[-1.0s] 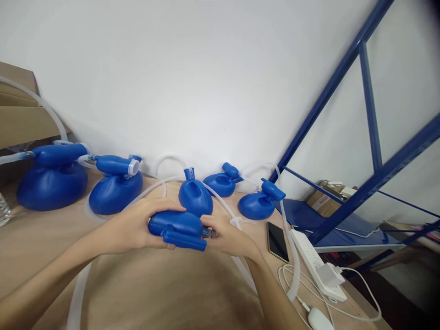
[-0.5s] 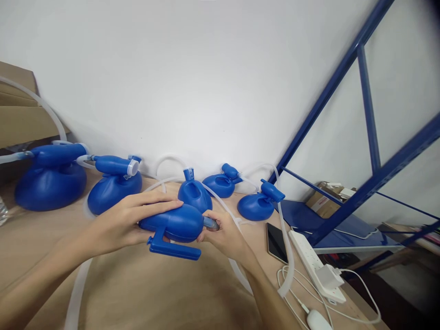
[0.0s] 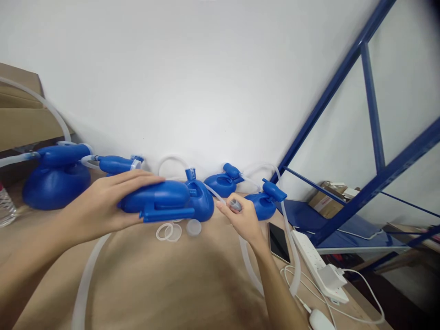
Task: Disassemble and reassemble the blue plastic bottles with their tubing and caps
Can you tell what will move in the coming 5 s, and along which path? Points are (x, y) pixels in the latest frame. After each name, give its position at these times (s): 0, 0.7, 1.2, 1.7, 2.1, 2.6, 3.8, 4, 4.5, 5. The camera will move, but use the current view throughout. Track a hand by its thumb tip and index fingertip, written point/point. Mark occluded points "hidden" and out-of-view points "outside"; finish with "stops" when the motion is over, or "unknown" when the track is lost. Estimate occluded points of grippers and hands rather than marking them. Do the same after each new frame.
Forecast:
blue plastic funnel with handle: (157, 198) (152, 203) (158, 193) (158, 190) (156, 191) (160, 191) (203, 191) stops
translucent corrugated tube: (293, 289) (281, 286) (281, 286) (281, 286) (285, 283) (275, 271) (277, 262) (277, 258) (279, 260) (279, 262)
blue plastic bottle: (200, 199) (194, 199) (195, 199) (196, 199) (196, 199) (195, 200) (196, 208) stops
translucent corrugated tube: (161, 169) (161, 169) (161, 169) (161, 169) (161, 169) (161, 169) (161, 169) (168, 200) stops
left hand: (156, 207)/(159, 180) (160, 188)/(150, 186) (157, 194)/(157, 182) (159, 192)/(157, 187) (158, 191)/(159, 189) (158, 191)/(154, 182) (198, 181)/(197, 172) (197, 181)/(197, 180) (197, 174)/(197, 169) (195, 171)/(194, 172)
right hand: (215, 202)/(230, 211) (198, 221)/(200, 202) (204, 217)/(209, 198) (209, 250)/(212, 204) (216, 237)/(204, 209) (205, 209)/(213, 193) (200, 213)/(206, 193) (196, 212)/(206, 191) (196, 213)/(206, 194) (198, 214)/(205, 202)

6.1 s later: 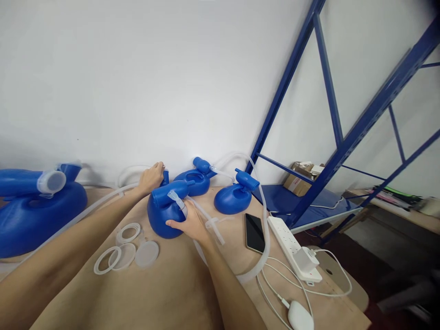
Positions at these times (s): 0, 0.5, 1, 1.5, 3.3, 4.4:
blue plastic funnel with handle: (170, 193) (171, 195) (170, 198) (177, 198) (186, 222) (186, 222)
translucent corrugated tube: (254, 272) (256, 278) (259, 278) (263, 280) (264, 277) (249, 236)
blue plastic bottle: (166, 215) (166, 217) (164, 220) (167, 222) (169, 233) (169, 233)
translucent corrugated tube: (120, 185) (118, 213) (117, 215) (112, 219) (85, 234) (85, 234)
left hand: (163, 167)/(165, 169) (166, 175)/(165, 171) (152, 164)/(136, 155) (140, 172)/(137, 166) unknown
right hand: (166, 223)/(175, 199) (169, 225)/(177, 197) (169, 230)/(176, 196) (177, 225)/(177, 202) (205, 210)/(206, 208) (250, 174)/(249, 168)

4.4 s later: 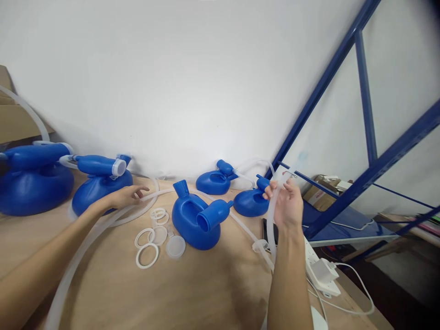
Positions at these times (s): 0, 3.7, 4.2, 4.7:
translucent corrugated tube: (272, 234) (214, 267) (174, 237) (133, 230)
left hand: (140, 201)/(148, 191) (244, 197)/(242, 194) (213, 198)/(220, 198) (184, 201)/(187, 198)

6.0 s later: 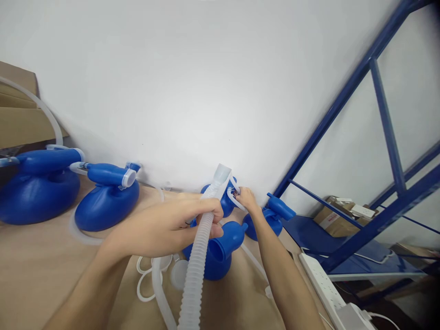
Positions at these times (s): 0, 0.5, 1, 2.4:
translucent corrugated tube: (195, 270) (188, 268) (207, 269) (331, 251)
left hand: (220, 228)/(210, 232) (213, 219)/(204, 224) (215, 213)/(218, 213) (223, 195)/(220, 190)

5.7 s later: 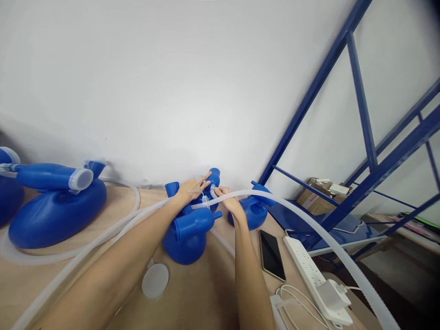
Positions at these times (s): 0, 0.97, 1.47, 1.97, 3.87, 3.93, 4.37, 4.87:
translucent corrugated tube: (320, 231) hidden hidden hidden (300, 273) stops
white plastic ring: (216, 193) hidden hidden hidden (241, 217) (240, 225) (148, 278) (167, 301)
left hand: (209, 183)/(207, 171) (210, 188)/(217, 179) (208, 188)/(216, 180) stops

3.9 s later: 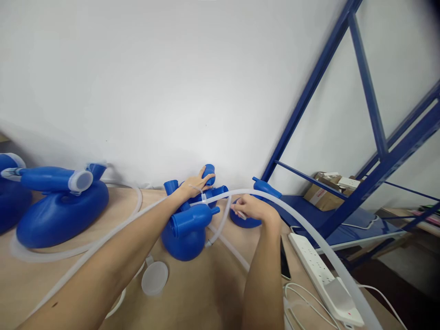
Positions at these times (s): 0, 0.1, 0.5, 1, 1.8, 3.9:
blue plastic bottle: (205, 197) (205, 197) (205, 197) (206, 198) (207, 201) (215, 200)
blue plastic funnel with handle: (209, 173) (209, 173) (208, 173) (211, 175) (217, 186) (216, 183)
white plastic ring: (240, 214) (238, 221) (143, 274) (162, 298) stops
translucent plastic cap: hidden hidden hidden (215, 221) (215, 221) (171, 229)
right hand: (225, 204)/(237, 214) (224, 216)/(238, 226) (137, 284)/(151, 278) (213, 174)/(210, 177) (231, 179)/(229, 184) (142, 281)/(147, 229)

